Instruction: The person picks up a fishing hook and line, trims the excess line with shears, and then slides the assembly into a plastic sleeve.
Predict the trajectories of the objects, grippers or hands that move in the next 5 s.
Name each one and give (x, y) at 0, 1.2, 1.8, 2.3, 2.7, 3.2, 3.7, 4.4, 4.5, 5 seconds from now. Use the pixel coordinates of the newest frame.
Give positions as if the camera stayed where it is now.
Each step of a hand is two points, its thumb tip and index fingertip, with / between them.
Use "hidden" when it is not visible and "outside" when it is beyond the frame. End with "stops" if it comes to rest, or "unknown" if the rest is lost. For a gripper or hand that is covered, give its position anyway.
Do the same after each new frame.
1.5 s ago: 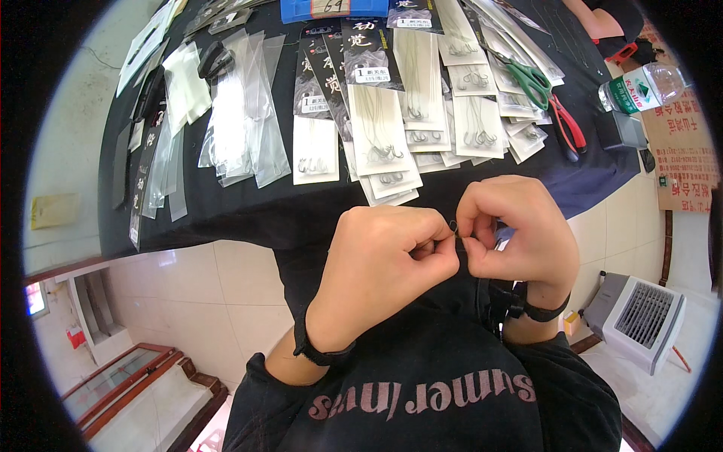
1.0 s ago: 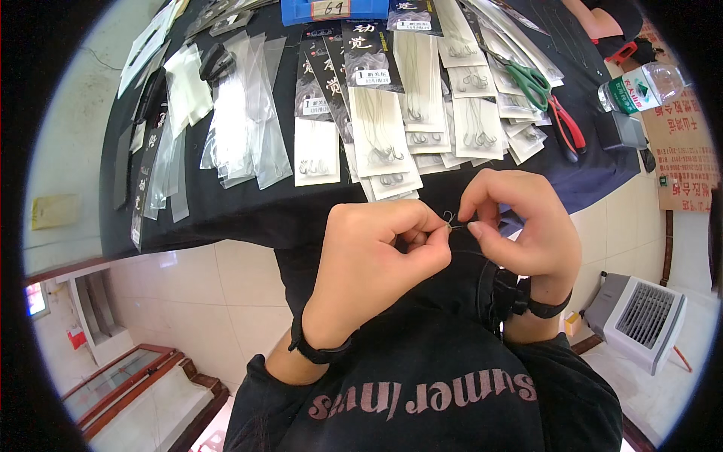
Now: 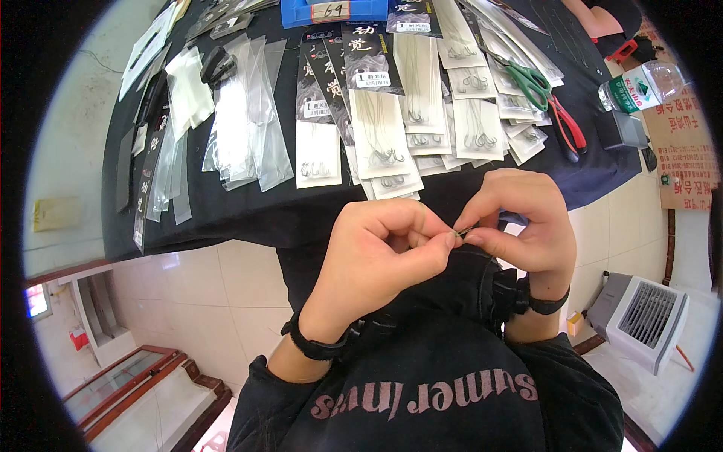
fishing hook with line: (459, 233) (467, 242) (469, 250) (468, 253) (469, 250) (468, 247) (467, 257) (464, 245) (465, 244) (473, 237)
left hand: (447, 240)/(446, 243) (458, 250)/(457, 254) (463, 258)/(466, 266) (460, 260)/(450, 276) (463, 258)/(458, 270) (465, 254)/(461, 263) (461, 262)/(455, 272) (452, 259)/(447, 266) (452, 260)/(449, 264) (456, 256)/(456, 257)
right hand: (470, 240)/(468, 222) (473, 241)/(479, 228) (474, 251)/(481, 236) (475, 258)/(471, 241) (474, 251)/(475, 236) (473, 252)/(479, 233) (469, 258)/(475, 239) (472, 250)/(476, 234) (473, 246)/(477, 233) (538, 201)/(547, 181)

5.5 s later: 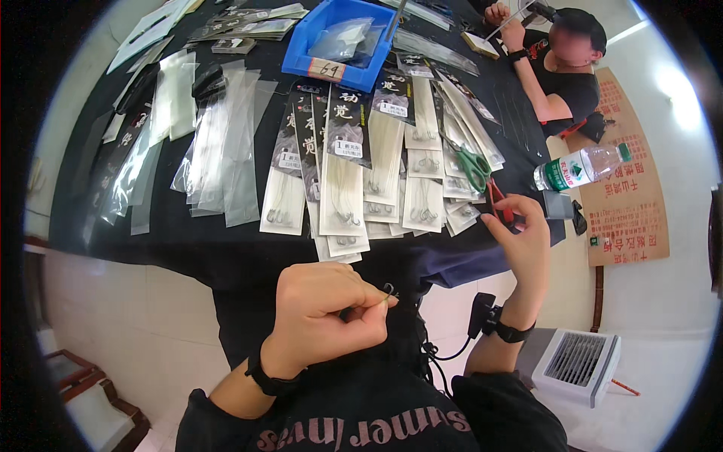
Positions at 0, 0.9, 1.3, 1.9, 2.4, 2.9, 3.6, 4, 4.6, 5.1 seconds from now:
fishing hook with line: (389, 292) (381, 269) (390, 268) (395, 272) (394, 274) (401, 282) (394, 269) (395, 269) (399, 272) (407, 281)
red-handled pliers: (500, 205) (522, 246) (445, 278) (430, 278) (430, 283) (436, 292) (432, 281) (430, 282) (435, 285) (439, 299)
left hand: (376, 305)/(376, 309) (368, 284)/(367, 288) (375, 287)/(376, 291) (377, 292)/(378, 291) (377, 293)/(373, 297) (381, 297)/(375, 301) (378, 286)/(375, 288) (379, 289)/(375, 290) (383, 291)/(380, 291) (389, 299)/(389, 298)
right hand: (488, 219)/(504, 204) (504, 292)/(488, 270) (440, 322)/(447, 296) (432, 318)/(439, 296) (442, 323)/(445, 297) (463, 323)/(450, 308) (436, 320)/(448, 298) (436, 321)/(448, 298) (454, 320)/(449, 296) (476, 307)/(477, 308)

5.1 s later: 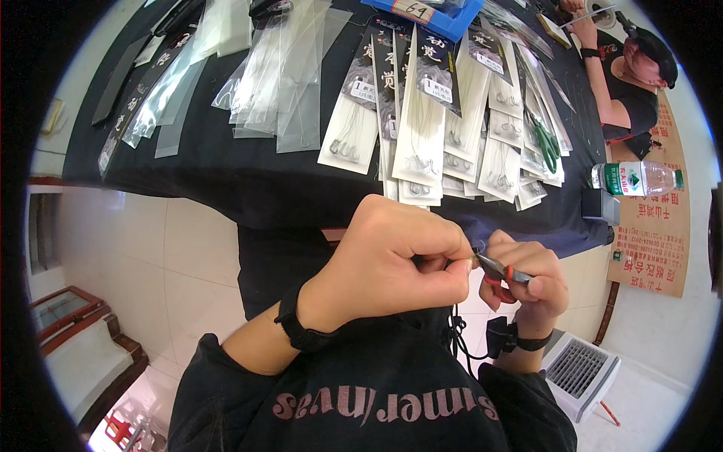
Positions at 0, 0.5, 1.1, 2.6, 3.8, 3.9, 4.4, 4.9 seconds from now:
fishing hook with line: (476, 250) (480, 256) (481, 266) (460, 262) (434, 223) (435, 220) (436, 217) (432, 212)
red-handled pliers: (504, 276) (508, 278) (506, 284) (494, 289) (581, 191) (577, 190) (582, 196) hidden
green-handled shears: (544, 141) (544, 141) (544, 141) (544, 141) (544, 141) (544, 141) (544, 141) (556, 160)
left hand: (452, 266)/(454, 265) (458, 270)/(460, 270) (460, 273)/(455, 274) (447, 274)/(444, 273) (429, 235)/(434, 240) (428, 232)/(432, 239) (429, 228)/(430, 238) (427, 222)/(430, 231)
right hand: (540, 292)/(531, 294) (545, 292)/(532, 296) (546, 279)/(538, 295) (526, 282)/(523, 296) (572, 207)/(575, 210) (570, 201)/(575, 205) (567, 183)/(579, 178) (548, 175)/(556, 169)

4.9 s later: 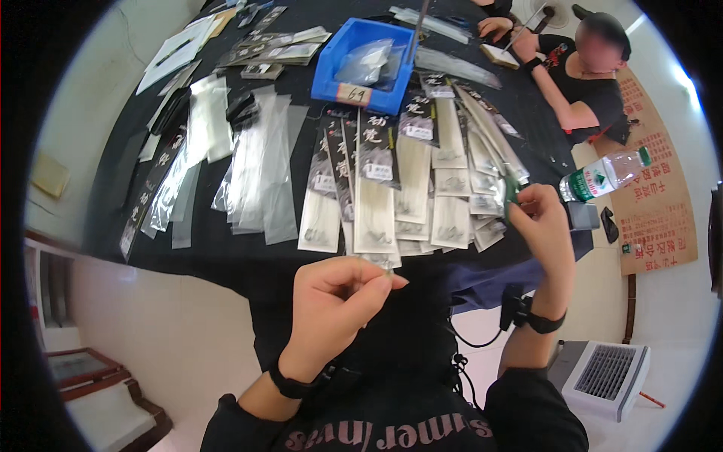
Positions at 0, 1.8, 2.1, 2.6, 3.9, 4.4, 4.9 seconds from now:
fishing hook with line: (390, 272) (415, 283) (416, 282) (403, 271) (414, 283) stops
green-handled shears: (511, 192) (460, 297) (461, 296) (484, 281) (458, 295) (466, 294) (460, 294)
left hand: (386, 281)/(391, 287) (403, 300)/(405, 295) (404, 297)/(406, 294) (397, 287)/(403, 288) (404, 299)/(405, 300) stops
right hand: (509, 207)/(518, 198) (476, 319)/(485, 290) (474, 318)/(485, 291) (483, 301)/(496, 277) (470, 315)/(482, 288) stops

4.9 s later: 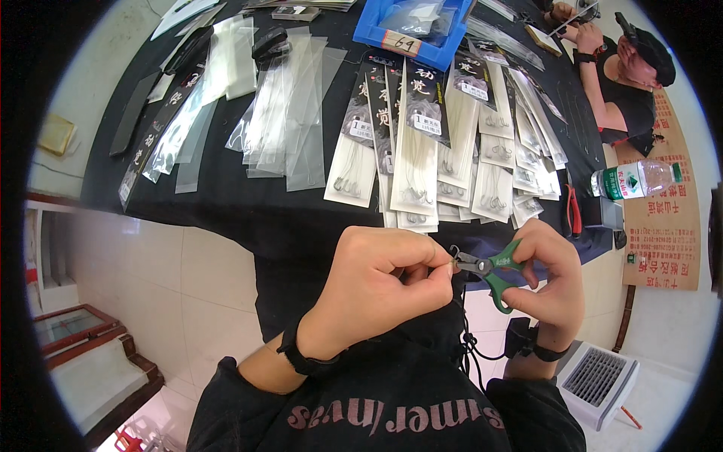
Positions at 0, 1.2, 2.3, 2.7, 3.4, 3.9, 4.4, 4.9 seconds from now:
fishing hook with line: (454, 253) (456, 254) (415, 238) (411, 255) (435, 286) (430, 283) (420, 242) (557, 67)
green-handled shears: (495, 271) (496, 271) (530, 190) (542, 195) stops
left hand: (439, 272)/(437, 273) (439, 271)/(441, 270) (407, 246)/(417, 252) (408, 267)/(417, 274) (431, 297)/(434, 304) (425, 294)/(431, 296) (417, 250)/(424, 253) (543, 65)/(540, 75)
right hand: (504, 293)/(520, 267) (503, 292)/(519, 267) (544, 203)/(544, 202) unknown

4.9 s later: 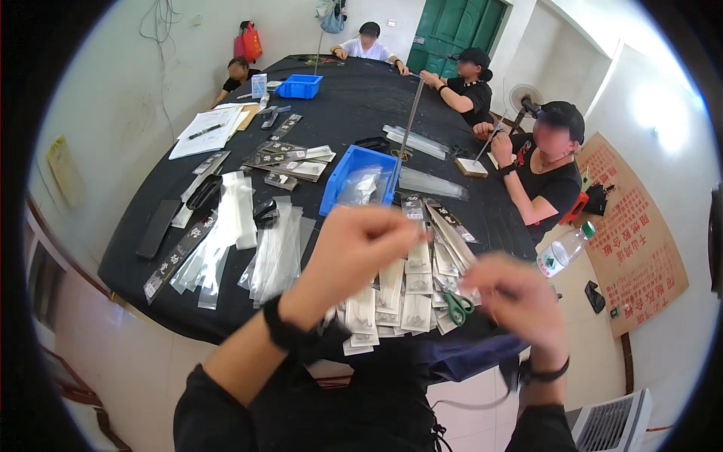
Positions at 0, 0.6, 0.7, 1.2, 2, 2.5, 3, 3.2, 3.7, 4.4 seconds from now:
fishing hook with line: (423, 228) (416, 79) (416, 80) (418, 80) (419, 80) (424, 81) (422, 85) (422, 86) (433, 88) (429, 90)
left hand: (410, 234)/(416, 236) (410, 80)/(422, 88) (408, 80)/(420, 87) (410, 81)/(423, 88) (415, 80)/(424, 90) (417, 81)/(424, 92) (415, 84)/(422, 95) (411, 85)/(420, 95) (379, 110)/(398, 116) (371, 141)/(372, 130)
right hand: (480, 293)/(468, 284) (428, 68)/(418, 69) (425, 69)/(417, 72) (422, 70)/(416, 72) (424, 75)/(418, 78) (427, 74)/(420, 78) (425, 78)/(421, 80) (426, 81)/(423, 81) (436, 83)/(436, 85) (433, 83)/(431, 84)

